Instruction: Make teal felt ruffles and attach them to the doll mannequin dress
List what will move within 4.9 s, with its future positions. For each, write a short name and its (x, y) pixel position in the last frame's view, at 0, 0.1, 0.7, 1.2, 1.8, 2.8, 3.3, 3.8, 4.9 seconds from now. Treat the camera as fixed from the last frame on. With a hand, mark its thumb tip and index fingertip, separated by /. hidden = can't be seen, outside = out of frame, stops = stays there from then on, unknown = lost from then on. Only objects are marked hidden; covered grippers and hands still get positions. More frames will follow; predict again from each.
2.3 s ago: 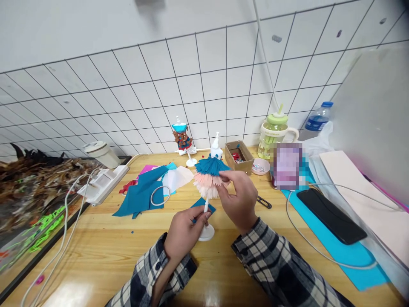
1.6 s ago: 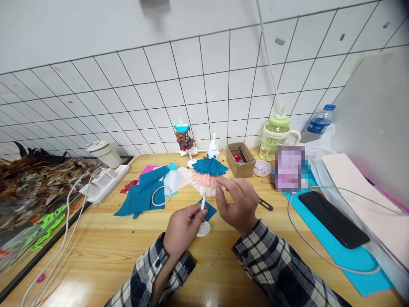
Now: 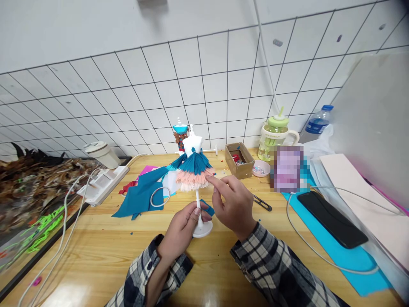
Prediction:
white mini mannequin with teal and pink ruffled skirt: (195, 174) (195, 173) (187, 165) (199, 164) (197, 161) (200, 163) stops
rectangular teal felt piece: (206, 208) (206, 208) (206, 208) (206, 208) (206, 215) (193, 233) (194, 217) (194, 220) (192, 223)
left hand: (201, 209)/(207, 209) (200, 208)/(205, 205) (195, 185)/(197, 186) (203, 179)/(205, 179) (203, 180)/(205, 179) (207, 232)/(202, 232) (203, 217)/(210, 212) (202, 215)/(206, 209) (197, 214)/(200, 210)
right hand: (219, 192)/(208, 178) (220, 192)/(209, 180) (226, 214)/(218, 210) (209, 227)/(205, 212) (221, 208)/(221, 197) (215, 218)/(213, 210) (222, 206)/(219, 201) (218, 215)/(214, 208) (224, 216)/(216, 215)

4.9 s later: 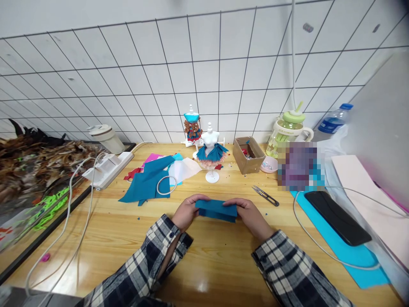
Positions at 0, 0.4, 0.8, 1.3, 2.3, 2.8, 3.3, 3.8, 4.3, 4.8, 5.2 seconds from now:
rectangular teal felt piece: (216, 210) (218, 207) (218, 206) (216, 201) (218, 205) (216, 207) (222, 209) (223, 208) (227, 218) (224, 212) (221, 206)
left hand: (205, 203)/(208, 200) (207, 201)/(209, 196) (211, 202)/(210, 202) (206, 197)/(203, 198) (214, 205)/(213, 205) (213, 206)/(214, 204) (209, 198)/(217, 201) (218, 207)/(218, 215) (222, 217)/(219, 228) (228, 217)/(228, 216) (225, 214)/(223, 214)
right hand: (232, 207)/(224, 205) (237, 209)/(226, 204) (229, 200)/(229, 204) (226, 203)/(225, 199) (221, 208)/(219, 207) (220, 209)/(217, 206) (231, 206)/(222, 205) (235, 203)/(224, 196) (226, 203)/(224, 208) (229, 198)/(226, 202) (231, 198)/(228, 204)

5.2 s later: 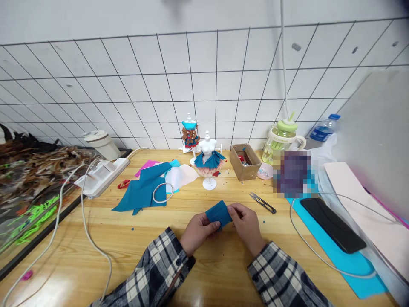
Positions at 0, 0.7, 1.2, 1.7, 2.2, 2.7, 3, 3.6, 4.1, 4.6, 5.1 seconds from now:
rectangular teal felt piece: (219, 215) (217, 212) (212, 207) (217, 212) (217, 210) (213, 205) (208, 197) (211, 200) stops
black thread snips: (263, 203) (263, 203) (257, 198) (235, 225) (233, 212) (236, 208) (230, 214) (227, 228) stops
left hand: (223, 223)/(220, 223) (215, 215)/(217, 214) (210, 211)/(213, 211) (204, 216)/(213, 212) (217, 217)/(220, 217) (217, 214)/(215, 215) (209, 204)/(210, 203) (209, 206)/(211, 208) stops
right hand: (229, 206)/(225, 212) (245, 198)/(243, 197) (256, 199)/(258, 201) (227, 207)/(224, 210) (225, 212)/(228, 202) (228, 209)/(228, 201) (227, 208)/(222, 209) (227, 214)/(219, 222) stops

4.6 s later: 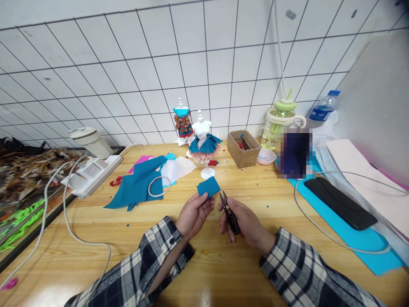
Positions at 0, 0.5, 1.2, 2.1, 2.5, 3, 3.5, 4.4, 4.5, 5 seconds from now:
rectangular teal felt piece: (208, 188) (208, 187) (211, 192) (211, 194) (200, 219) (201, 215) stops
black thread snips: (229, 213) (230, 214) (234, 211) (227, 216) (221, 225) stops
left hand: (208, 194)/(208, 194) (209, 195)/(209, 194) (216, 203)/(218, 202) (190, 213)/(190, 172) (207, 221)/(209, 210) (209, 219)/(211, 210) (211, 219)/(211, 217) (209, 225)/(210, 222) (209, 226)/(211, 222) (207, 223)/(208, 219)
right hand: (228, 198)/(220, 209) (228, 198)/(220, 209) (233, 197)/(225, 209) (223, 207)/(224, 222) (218, 217)/(221, 231) (218, 215)/(218, 231) (218, 215)/(218, 231) (215, 220)/(219, 234) stops

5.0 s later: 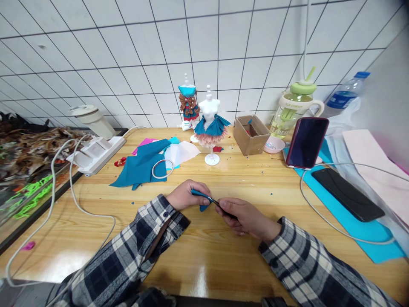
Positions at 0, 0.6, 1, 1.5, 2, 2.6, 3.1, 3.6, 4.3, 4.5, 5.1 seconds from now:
rectangular teal felt piece: (202, 198) (202, 196) (198, 187) (208, 203) (217, 192) (208, 183) (211, 185) (212, 188) stops
black thread snips: (222, 209) (224, 211) (233, 195) (227, 193) (243, 180) (228, 195) (223, 194) stops
left hand: (210, 204)/(210, 201) (210, 203)/(211, 200) (209, 193)/(210, 190) (219, 217)/(220, 212) (220, 195)/(220, 196) (212, 185)/(213, 183) (214, 190)/(215, 184) (216, 194)/(217, 187) (216, 193)/(218, 190) stops
right hand: (219, 201)/(222, 215) (220, 201)/(223, 216) (229, 188)/(222, 196) (217, 200)/(217, 193) (231, 188)/(232, 175) (229, 186)/(224, 200) (225, 190)/(222, 201) (224, 190)/(224, 201) (222, 192)/(222, 202) stops

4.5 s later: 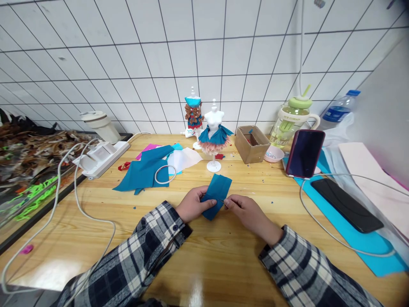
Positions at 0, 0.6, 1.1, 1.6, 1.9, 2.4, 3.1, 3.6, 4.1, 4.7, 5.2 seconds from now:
black thread snips: (224, 201) (223, 202) (222, 202) (221, 202) (222, 203) (221, 202) (221, 202) (223, 199) (227, 201) (232, 202) (233, 201)

